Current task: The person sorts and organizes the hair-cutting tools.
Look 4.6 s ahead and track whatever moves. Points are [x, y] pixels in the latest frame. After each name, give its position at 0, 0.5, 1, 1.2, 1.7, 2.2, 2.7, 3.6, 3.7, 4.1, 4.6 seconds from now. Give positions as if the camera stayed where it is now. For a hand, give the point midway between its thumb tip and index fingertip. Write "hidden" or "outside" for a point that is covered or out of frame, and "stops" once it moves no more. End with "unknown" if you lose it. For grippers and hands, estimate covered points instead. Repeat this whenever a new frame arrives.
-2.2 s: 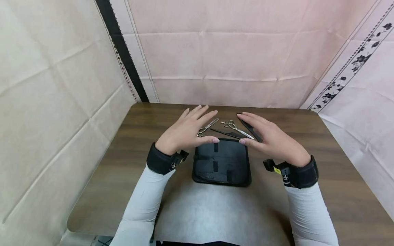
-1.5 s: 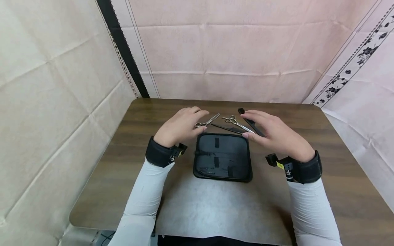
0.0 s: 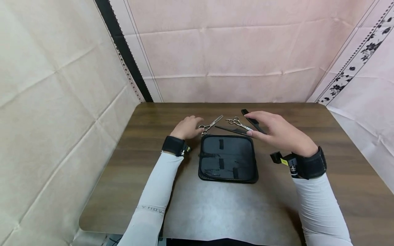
silver thinning scissors: [212, 124] [212, 124] [212, 125] [212, 125] [209, 126] [201, 130] [196, 132] [189, 134] stops
left hand: [202, 126] [203, 129] [202, 130] [202, 131] [199, 132] [190, 136] [183, 138] [175, 141] [175, 141] [173, 141] [173, 138]
right hand: [245, 125] [244, 127] [244, 127] [245, 128] [244, 130] [248, 136] [249, 151] [247, 162] stops

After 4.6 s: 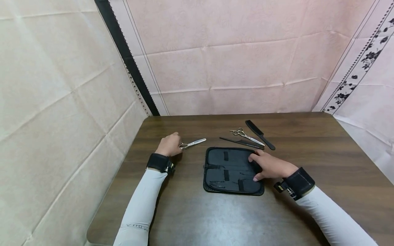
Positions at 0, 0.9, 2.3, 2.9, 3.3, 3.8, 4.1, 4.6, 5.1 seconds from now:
silver thinning scissors: [191, 143] [198, 149] [203, 163] [204, 163] [203, 163] [204, 163] [203, 163] [202, 165] [205, 165]
left hand: [178, 149] [182, 150] [186, 160] stops
right hand: [249, 171] [248, 171] [246, 167] [245, 170] [245, 168] [244, 164] stops

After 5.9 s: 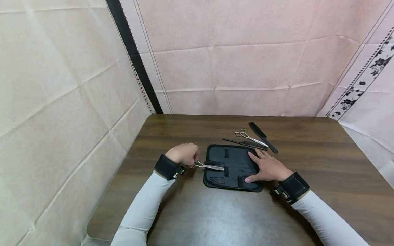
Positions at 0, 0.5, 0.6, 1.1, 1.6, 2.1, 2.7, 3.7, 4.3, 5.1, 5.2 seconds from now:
silver thinning scissors: [207, 167] [210, 167] [210, 167] [213, 169] [215, 170] [218, 170] [219, 170] [222, 171] [223, 171] stops
left hand: [191, 163] [192, 164] [193, 164] [194, 165] [197, 167] [199, 168] [202, 167] [205, 170] [207, 171] stops

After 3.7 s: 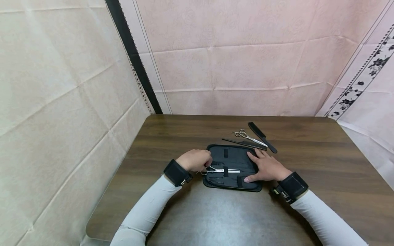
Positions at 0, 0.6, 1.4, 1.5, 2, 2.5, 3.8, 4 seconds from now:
silver thinning scissors: [221, 171] [222, 171] [224, 171] [225, 171] [225, 171] [229, 171] stops
left hand: [205, 170] [206, 171] [208, 171] [208, 171] [209, 172] [212, 172] [216, 171] [217, 171]

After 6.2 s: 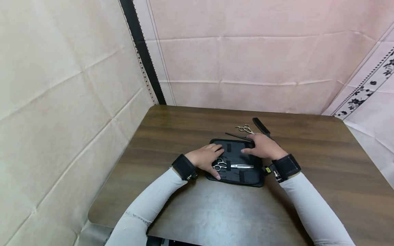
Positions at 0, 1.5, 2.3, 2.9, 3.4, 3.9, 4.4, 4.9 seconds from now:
right hand: [243, 143] [259, 166] [261, 167] stops

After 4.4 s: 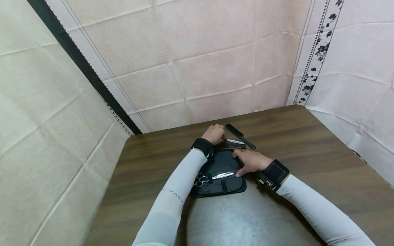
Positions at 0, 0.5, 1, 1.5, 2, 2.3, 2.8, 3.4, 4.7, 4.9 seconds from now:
silver cutting scissors: [228, 140] [227, 140] [225, 140] [225, 138] [222, 133] [218, 129] [209, 128] [204, 127] [212, 140] [215, 141]
left hand: [223, 139] [219, 140] [219, 140] [219, 137] [217, 134] [213, 132] [206, 131] [203, 131] [211, 141] [214, 142]

